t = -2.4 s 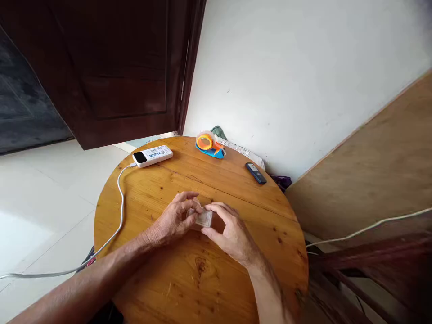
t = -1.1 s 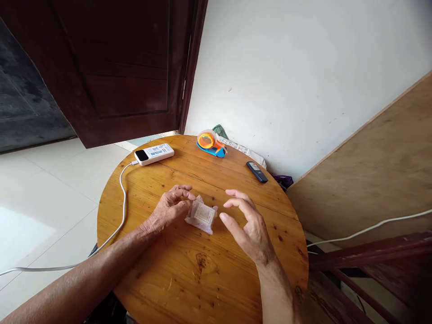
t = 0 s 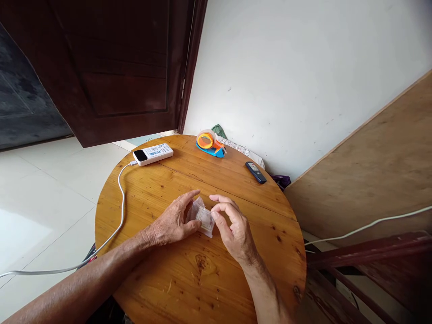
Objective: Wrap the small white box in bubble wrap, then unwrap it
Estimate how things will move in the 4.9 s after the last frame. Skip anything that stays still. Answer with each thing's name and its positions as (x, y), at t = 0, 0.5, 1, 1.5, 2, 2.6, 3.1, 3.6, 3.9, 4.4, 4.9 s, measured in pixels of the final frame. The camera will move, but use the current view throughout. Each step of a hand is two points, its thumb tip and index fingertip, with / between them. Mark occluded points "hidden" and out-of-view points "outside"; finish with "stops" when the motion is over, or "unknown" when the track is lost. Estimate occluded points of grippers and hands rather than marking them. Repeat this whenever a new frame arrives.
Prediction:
pinkish bubble wrap sheet: (202, 218) (201, 217) (205, 221) (209, 224) (195, 234) (196, 240) (201, 218) (198, 217) (199, 213) (194, 231) (193, 229)
small white box: (204, 219) (203, 218) (204, 225) (196, 242) hidden hidden (190, 235) (190, 231) (197, 228) (197, 222) (199, 219)
left hand: (198, 223)/(198, 191) (200, 221)/(199, 192) (196, 230)/(204, 194) (203, 224)/(207, 218) (198, 220)/(204, 214) (199, 221)/(215, 208) (184, 194)/(195, 189) (187, 206)/(185, 197) (178, 192)/(176, 188) (177, 195)/(180, 186) (175, 198)/(183, 186)
right hand: (216, 210)/(213, 214) (211, 227)/(205, 220) (228, 206)/(224, 209) (241, 195)/(238, 201) (219, 204)/(223, 191) (209, 206)/(211, 215) (230, 196)/(224, 203) (218, 203)/(216, 208) (231, 202)/(232, 197) (228, 201)/(226, 197) (224, 202)/(221, 193)

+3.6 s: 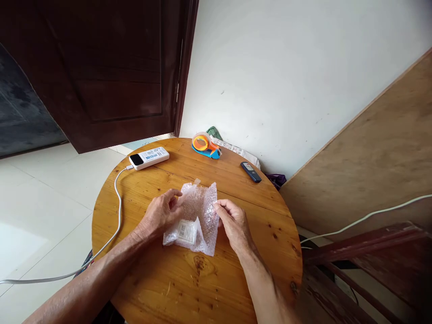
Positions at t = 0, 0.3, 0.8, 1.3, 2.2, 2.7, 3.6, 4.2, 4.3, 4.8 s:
pinkish bubble wrap sheet: (194, 218) (196, 215) (191, 232) (191, 230) (192, 229) (194, 226) (196, 227) (195, 226) stops
small white box: (187, 232) (194, 229) (194, 223) (196, 220) stops
left hand: (183, 208)/(182, 199) (174, 195)/(172, 190) (173, 197)/(176, 189) (172, 200)/(179, 189) (174, 207)/(183, 196) (177, 203)/(181, 194) (181, 209)/(187, 208) (182, 209)/(187, 208) (182, 208)/(187, 208) (185, 209)/(188, 206)
right hand: (214, 203)/(212, 208) (227, 202)/(227, 197) (224, 201)/(222, 198) (220, 203)/(217, 194) (222, 206)/(220, 194) (225, 206)/(222, 198) (215, 181)/(218, 176) (206, 186)/(205, 173) (213, 183)/(210, 169) (200, 229)/(195, 204)

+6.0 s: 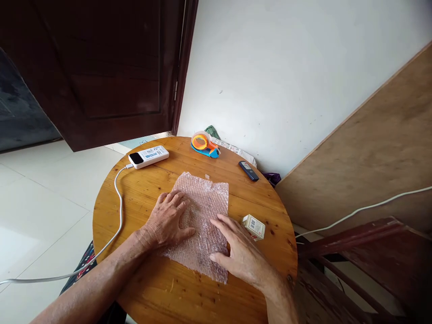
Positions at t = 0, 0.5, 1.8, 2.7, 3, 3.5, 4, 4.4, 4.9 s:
pinkish bubble wrap sheet: (198, 224) (198, 224) (198, 224) (198, 224) (198, 224) (192, 223) (197, 217) (202, 204) (200, 204)
small white box: (254, 228) (254, 228) (251, 229) (202, 220) (196, 222) (196, 222) (197, 222) stops
left hand: (194, 230)/(191, 204) (192, 232)/(191, 201) (220, 291)/(216, 243) (190, 283)/(192, 251) (185, 270)/(187, 254) (176, 259)/(179, 262) (182, 243)/(185, 252) (191, 212)/(192, 217) (197, 223)/(194, 221)
right hand: (217, 253)/(210, 221) (217, 257)/(210, 228) (247, 231)/(252, 219) (197, 227)/(200, 210) (199, 232)/(198, 208) (201, 232)/(201, 207) (205, 225)/(206, 204) (207, 229)/(206, 220) (206, 223)/(210, 226)

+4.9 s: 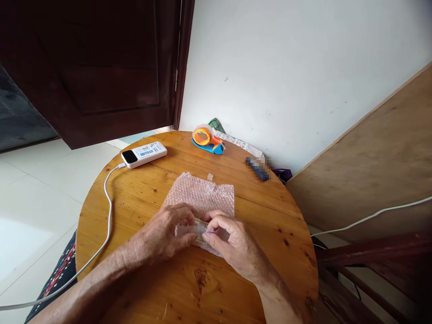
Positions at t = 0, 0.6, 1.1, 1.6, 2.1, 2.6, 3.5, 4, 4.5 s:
pinkish bubble wrap sheet: (200, 211) (203, 213) (202, 216) (203, 217) (203, 217) (200, 214) (190, 213) (194, 212) (206, 209)
left hand: (196, 234)/(193, 231) (194, 228)/(192, 233) (197, 228)/(194, 230) (195, 227)/(196, 225) (196, 226)/(198, 224) (197, 222)/(196, 220) (177, 222)/(166, 214) (181, 227)/(167, 229) (189, 227)/(182, 226)
right hand: (207, 233)/(211, 239) (208, 228)/(210, 237) (207, 226)/(212, 235) (209, 224)/(209, 223) (214, 227)/(204, 222) (215, 229)/(198, 234) (199, 238)/(193, 231) (198, 238)/(192, 232) (198, 238)/(192, 237)

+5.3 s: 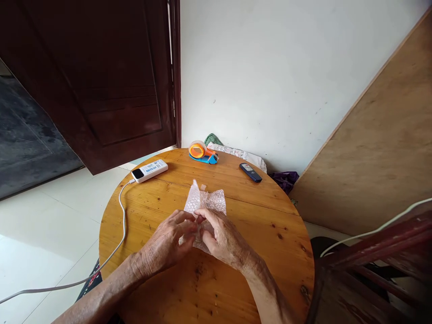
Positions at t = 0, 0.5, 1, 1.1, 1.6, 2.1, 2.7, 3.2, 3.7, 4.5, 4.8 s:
pinkish bubble wrap sheet: (205, 210) (206, 222) (205, 219) (205, 219) (198, 214) (196, 215) (201, 217) (200, 214) (199, 212) (193, 246) (193, 244)
left hand: (191, 232)/(201, 233) (194, 232)/(200, 234) (194, 235)/(201, 235) (195, 235)/(201, 235) (193, 236)/(201, 234) (193, 236)/(197, 217) (191, 236)/(202, 228) (190, 241)/(207, 230) (191, 237)/(204, 225) (189, 237)/(198, 226) (186, 238)/(200, 225)
right hand: (208, 232)/(193, 218) (223, 225)/(226, 216) (218, 231)/(224, 214) (215, 228)/(222, 212) (199, 220)/(205, 210) (201, 235)/(198, 211) (211, 217)/(219, 210) (200, 205)/(205, 206) (197, 203)/(199, 201) (196, 251)/(191, 239) (204, 246)/(192, 236)

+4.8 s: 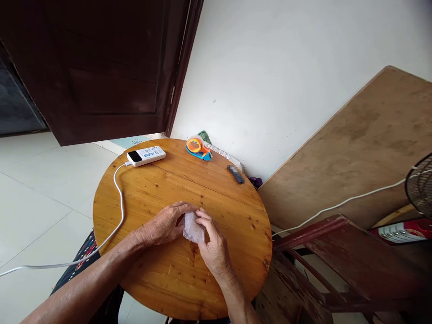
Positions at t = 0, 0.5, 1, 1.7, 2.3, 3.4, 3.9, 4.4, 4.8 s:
pinkish bubble wrap sheet: (193, 229) (196, 216) (193, 215) (193, 215) stops
left hand: (188, 224)/(200, 214) (194, 225)/(197, 212) (191, 219)/(191, 199) (190, 211)/(189, 196) (188, 212)/(193, 206) (189, 210)/(193, 203) (187, 214)/(193, 204) (186, 215)/(192, 205) (185, 216)/(195, 209)
right hand: (202, 231)/(193, 222) (196, 213)/(192, 211) (199, 206)/(194, 204) (200, 206)/(192, 206) (200, 204)/(195, 203) (201, 211)/(194, 210) (201, 213)/(195, 212) stops

